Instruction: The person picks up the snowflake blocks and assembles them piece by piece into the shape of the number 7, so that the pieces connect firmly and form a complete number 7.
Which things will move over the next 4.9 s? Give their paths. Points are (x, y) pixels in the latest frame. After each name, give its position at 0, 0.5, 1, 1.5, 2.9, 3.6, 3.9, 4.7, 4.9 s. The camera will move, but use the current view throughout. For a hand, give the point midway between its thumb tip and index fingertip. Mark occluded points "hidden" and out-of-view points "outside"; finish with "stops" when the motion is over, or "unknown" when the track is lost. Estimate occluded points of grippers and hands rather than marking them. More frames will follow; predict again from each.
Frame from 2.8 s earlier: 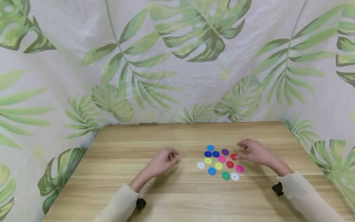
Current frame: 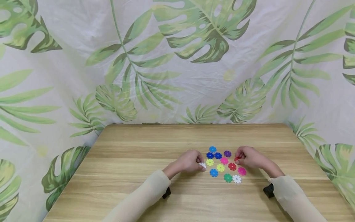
red snowflake block: (237, 158) (236, 158) (225, 156) (214, 158) (209, 163) (209, 164) (209, 165) (203, 164) (203, 164)
left hand: (197, 167) (196, 163) (193, 160) (192, 158) (196, 162) (197, 163) (196, 163) (190, 162) (190, 163)
right hand: (229, 160) (228, 158) (218, 156) (207, 159) (202, 164) (202, 165) (209, 162) (233, 170) (233, 171)

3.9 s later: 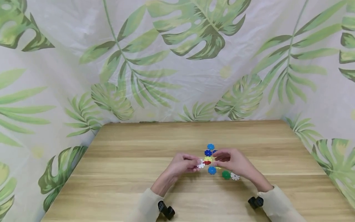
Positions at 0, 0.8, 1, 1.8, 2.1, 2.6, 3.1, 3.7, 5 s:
white snowflake block: (201, 164) (194, 163) (194, 163) (195, 165) (195, 165) (194, 165) (195, 165) (197, 167) (192, 166)
red snowflake block: (207, 163) (200, 162) (200, 162) (201, 163) (201, 164) (200, 164) (201, 165) (202, 165) (198, 165)
pink snowflake block: (239, 168) (239, 168) (239, 168) (239, 168) (239, 167) (227, 161) (214, 160) (208, 164) (205, 165)
left hand: (194, 161) (187, 160) (188, 161) (188, 162) (188, 162) (187, 162) (188, 163) (190, 163) (186, 163)
right hand: (206, 160) (231, 167) (231, 169) (231, 168) (232, 168) (220, 160) (208, 158) (202, 161) (199, 164)

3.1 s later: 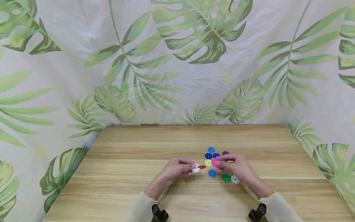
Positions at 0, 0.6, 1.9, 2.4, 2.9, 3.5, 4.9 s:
pink snowflake block: (215, 163) (209, 166) (205, 168) (204, 168) stops
right hand: (209, 161) (203, 164) (200, 167) (199, 167) (215, 159) (223, 167) (217, 165)

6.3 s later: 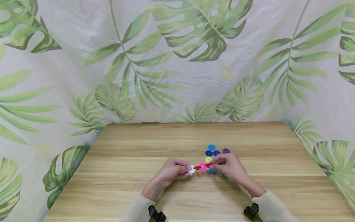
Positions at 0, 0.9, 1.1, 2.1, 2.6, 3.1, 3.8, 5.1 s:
white snowflake block: (235, 176) (235, 176) (235, 176) (235, 176) (235, 176) (236, 177) (218, 160) (214, 162)
right hand: (204, 165) (213, 164) (220, 166) (227, 177) (227, 177) (228, 175) (212, 158) (208, 159)

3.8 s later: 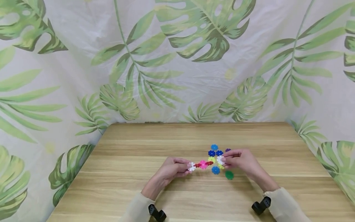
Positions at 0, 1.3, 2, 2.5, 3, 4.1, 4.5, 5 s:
white snowflake block: (191, 166) (191, 167) (192, 167) (192, 170) (198, 179) (193, 171) stops
red snowflake block: (197, 165) (197, 166) (198, 166) (199, 168) (201, 173) (194, 165) stops
pink snowflake block: (203, 165) (204, 165) (204, 165) (204, 165) (204, 168) (195, 160) stops
red snowflake block: (209, 163) (210, 163) (209, 163) (209, 163) (208, 163) (195, 155) stops
white snowflake block: (221, 160) (216, 161) (215, 162) (214, 161) (211, 159) (197, 150) stops
left hand: (185, 164) (185, 164) (186, 165) (186, 167) (191, 179) (186, 171) stops
right hand: (215, 158) (211, 159) (209, 160) (208, 159) (203, 155) (220, 175) stops

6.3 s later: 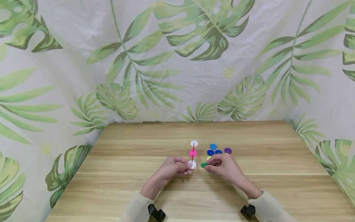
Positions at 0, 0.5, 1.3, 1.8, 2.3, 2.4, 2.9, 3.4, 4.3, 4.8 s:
green snowflake block: (205, 165) (202, 165) stops
yellow snowflake block: (221, 165) (221, 165) (221, 165) (221, 165) (221, 165) (221, 165) (221, 165) (222, 165) (212, 166) (209, 164)
right hand: (199, 166) (196, 166) (196, 167) (196, 168) (203, 167) (206, 168) (214, 164) (215, 165) (206, 163) (204, 161)

